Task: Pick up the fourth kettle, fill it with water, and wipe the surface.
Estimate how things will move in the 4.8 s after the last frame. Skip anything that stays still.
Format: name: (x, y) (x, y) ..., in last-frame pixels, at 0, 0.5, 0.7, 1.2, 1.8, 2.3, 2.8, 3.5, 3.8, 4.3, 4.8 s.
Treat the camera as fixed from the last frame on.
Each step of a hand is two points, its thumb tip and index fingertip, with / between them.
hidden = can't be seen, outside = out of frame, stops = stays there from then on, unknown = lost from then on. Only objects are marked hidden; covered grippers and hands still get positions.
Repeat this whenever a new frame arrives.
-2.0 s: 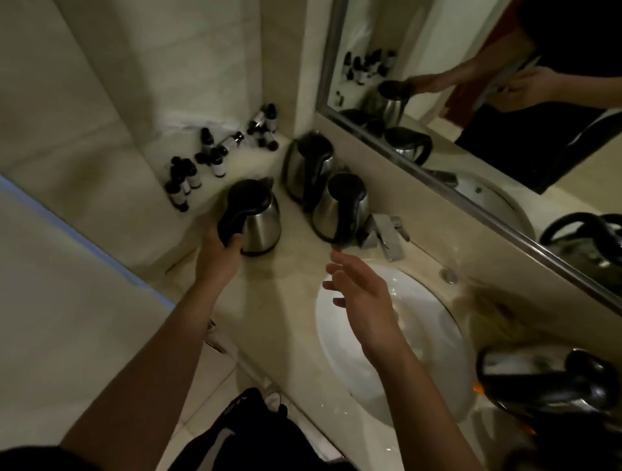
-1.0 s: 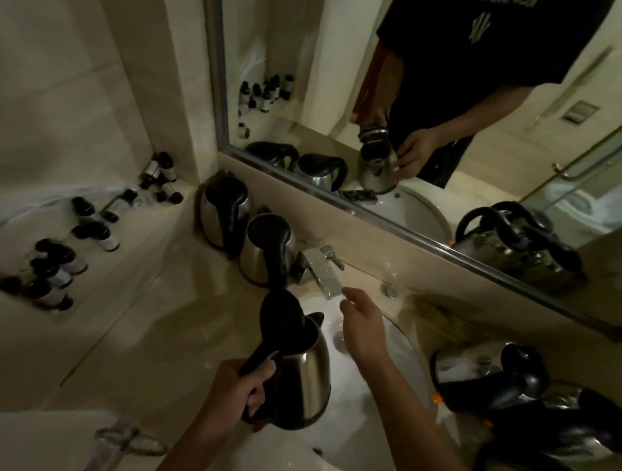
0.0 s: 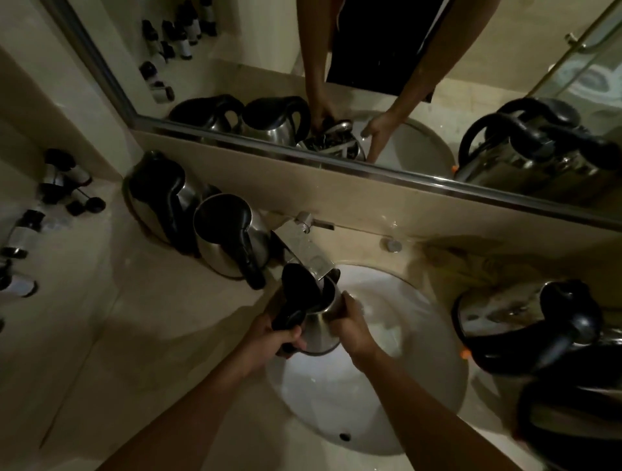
left hand: (298, 334)/(297, 335) (300, 323)/(283, 292) (302, 321)/(289, 291) (303, 325)/(291, 298) (301, 324)/(288, 299) (303, 325)/(289, 305) (301, 327)/(287, 307) (302, 329)/(289, 308) (300, 329)/(287, 311) (303, 326)/(289, 307) (302, 329)/(289, 314)
right hand: (327, 331)/(329, 301) (307, 332)/(337, 281) (305, 331)/(337, 279) (309, 334)/(339, 287) (307, 333)/(335, 284) (308, 334)/(336, 285) (311, 336)/(339, 286) (308, 336)/(336, 285) (309, 333)/(336, 285) (311, 335)/(339, 284) (314, 336)/(340, 288)

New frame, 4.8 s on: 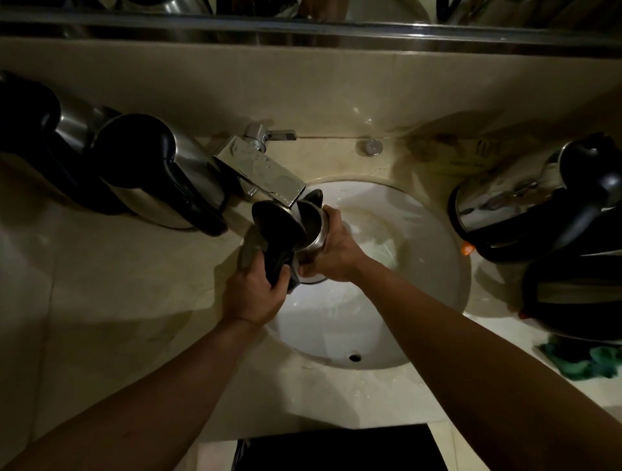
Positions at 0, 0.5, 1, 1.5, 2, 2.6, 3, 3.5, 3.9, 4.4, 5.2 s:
left hand: (286, 267)/(267, 254) (286, 267)/(266, 252) (287, 267)/(267, 252) (287, 270)/(269, 253) (287, 270)/(268, 251) (287, 271)/(268, 251) (286, 274)/(268, 256) (287, 274)/(268, 256) (288, 272)/(269, 258) (290, 277)/(269, 269) (288, 272)/(264, 254)

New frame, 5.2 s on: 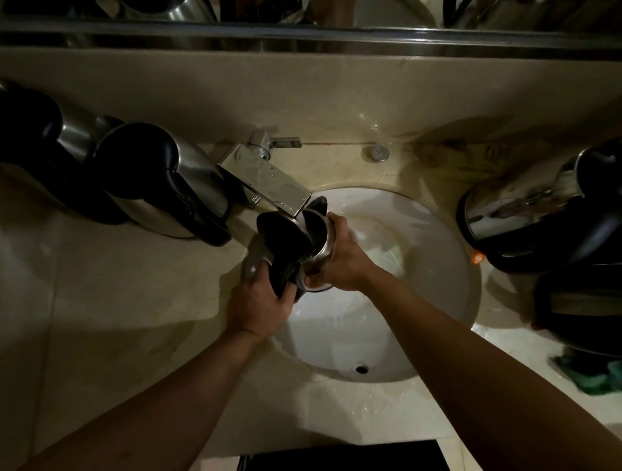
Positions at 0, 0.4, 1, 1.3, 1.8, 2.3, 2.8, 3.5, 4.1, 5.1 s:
steel kettle with black lid and handle: (294, 247) (295, 247) (296, 247) (303, 252) (317, 261) (324, 266) (326, 277) (396, 319) (592, 380) outside
green cloth: (592, 374) (592, 374) (592, 374) (592, 374) (592, 374) (592, 374) (592, 374) outside outside outside
left hand: (292, 282)/(268, 263) (291, 283)/(269, 265) (292, 283)/(272, 269) (290, 284)/(272, 275) (289, 288)/(279, 285) (293, 294)/(283, 288) (296, 298)/(288, 295) (392, 327)/(378, 334) outside/(511, 340) outside
right hand: (306, 284)/(326, 215) (305, 285)/(325, 215) (308, 285)/(329, 216) (334, 270)/(331, 218) (289, 138)/(285, 157) (324, 297)/(328, 250) (401, 307)/(416, 269) (593, 381)/(590, 382) outside outside

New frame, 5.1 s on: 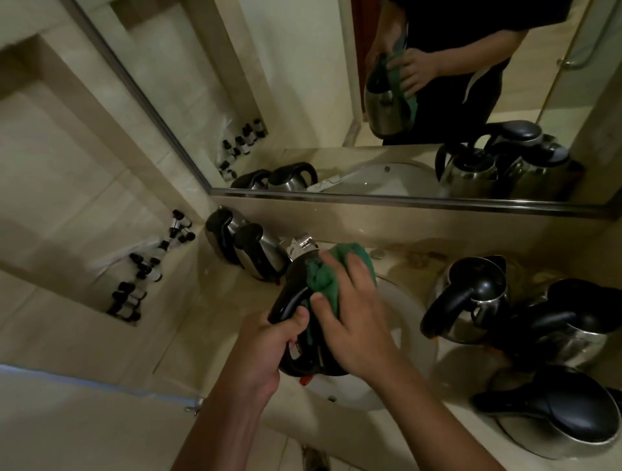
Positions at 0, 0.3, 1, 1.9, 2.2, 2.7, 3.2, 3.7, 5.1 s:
steel kettle with black lid and handle: (309, 313) (304, 311) (313, 289) (310, 281) (330, 282) (332, 274) (328, 271) (315, 285) (330, 292)
green cloth: (337, 272) (324, 270) (334, 260) (355, 282) (383, 265) (373, 334) (376, 255) (340, 254) (352, 230)
left hand: (314, 313)/(312, 318) (311, 306)/(296, 323) (310, 287)/(291, 309) (285, 284)/(288, 284) (287, 282)/(285, 293) (299, 275)/(303, 280) (309, 279)/(310, 295) (311, 278)/(309, 287) (292, 287)/(292, 293)
right hand: (317, 291)/(319, 253) (307, 288)/(311, 252) (334, 249)/(332, 228) (354, 266)/(343, 252) (369, 261)/(351, 268) (376, 300)/(342, 298) (389, 241)/(369, 245) (342, 252)/(340, 225) (351, 217)/(334, 232)

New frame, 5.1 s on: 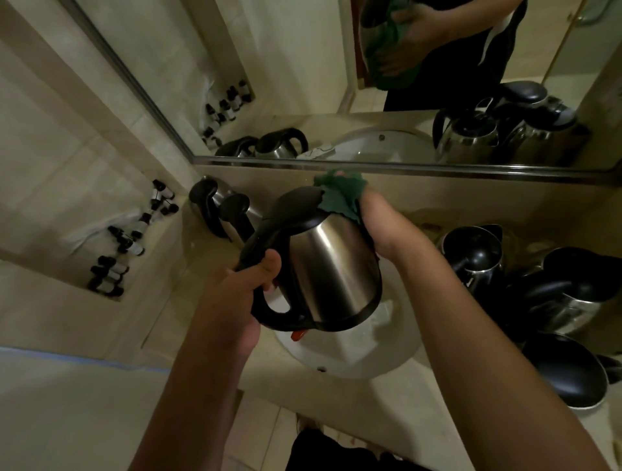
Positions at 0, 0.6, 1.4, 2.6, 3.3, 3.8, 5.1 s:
steel kettle with black lid and handle: (316, 260) (318, 263) (312, 253) (310, 244) (329, 265) (349, 307) (355, 328)
green cloth: (341, 194) (341, 180) (327, 172) (364, 225) (361, 185) (370, 237) (379, 337)
left hand: (274, 255)/(275, 263) (264, 250)/(277, 251) (260, 244)/(274, 233) (297, 257)/(290, 240) (299, 268)/(299, 268) (320, 294)/(322, 295) (346, 338)/(350, 291)
right hand: (341, 181)/(322, 197) (326, 211)/(329, 213) (332, 198)/(330, 198) (368, 215)/(348, 219) (374, 186)/(348, 189) (366, 265)/(368, 253) (397, 336)/(403, 321)

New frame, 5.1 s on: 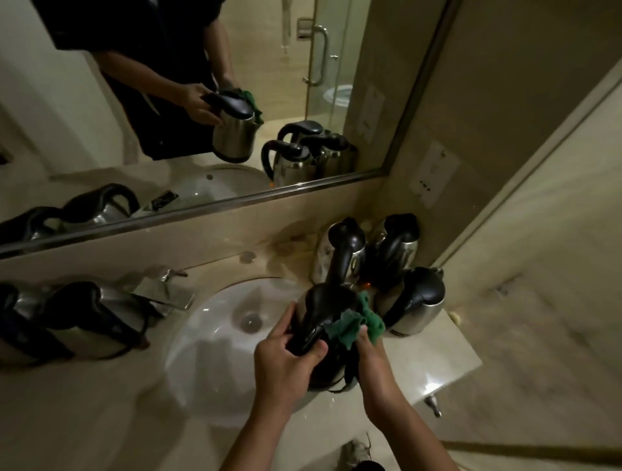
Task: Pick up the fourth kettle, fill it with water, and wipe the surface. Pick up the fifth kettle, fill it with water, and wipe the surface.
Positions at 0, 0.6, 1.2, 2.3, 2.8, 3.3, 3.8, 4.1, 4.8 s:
steel kettle with black lid and handle: (327, 335) (349, 339) (361, 318) (367, 301) stops
steel kettle with black lid and handle: (95, 319) (95, 319) (95, 319) (95, 319) (82, 347) (148, 373) (168, 356) (174, 356) (193, 326)
green cloth: (358, 323) (380, 328) (391, 323) (350, 371) hidden hidden hidden hidden hidden
left hand: (326, 347)/(303, 309) (352, 353)/(341, 322) (368, 345)/(339, 309) (163, 327)/(147, 329) (106, 353)/(123, 358) (135, 396)/(149, 410) (177, 383)/(172, 400) (183, 373)/(168, 401) (194, 343)/(187, 333)
right hand: (361, 318)/(351, 307) (378, 339)/(381, 310) (381, 345)/(385, 330) (203, 332)/(199, 312) (188, 347)/(175, 338) (164, 272)/(168, 283) (174, 268)/(177, 281) (196, 315)/(199, 317) (187, 340)/(197, 304)

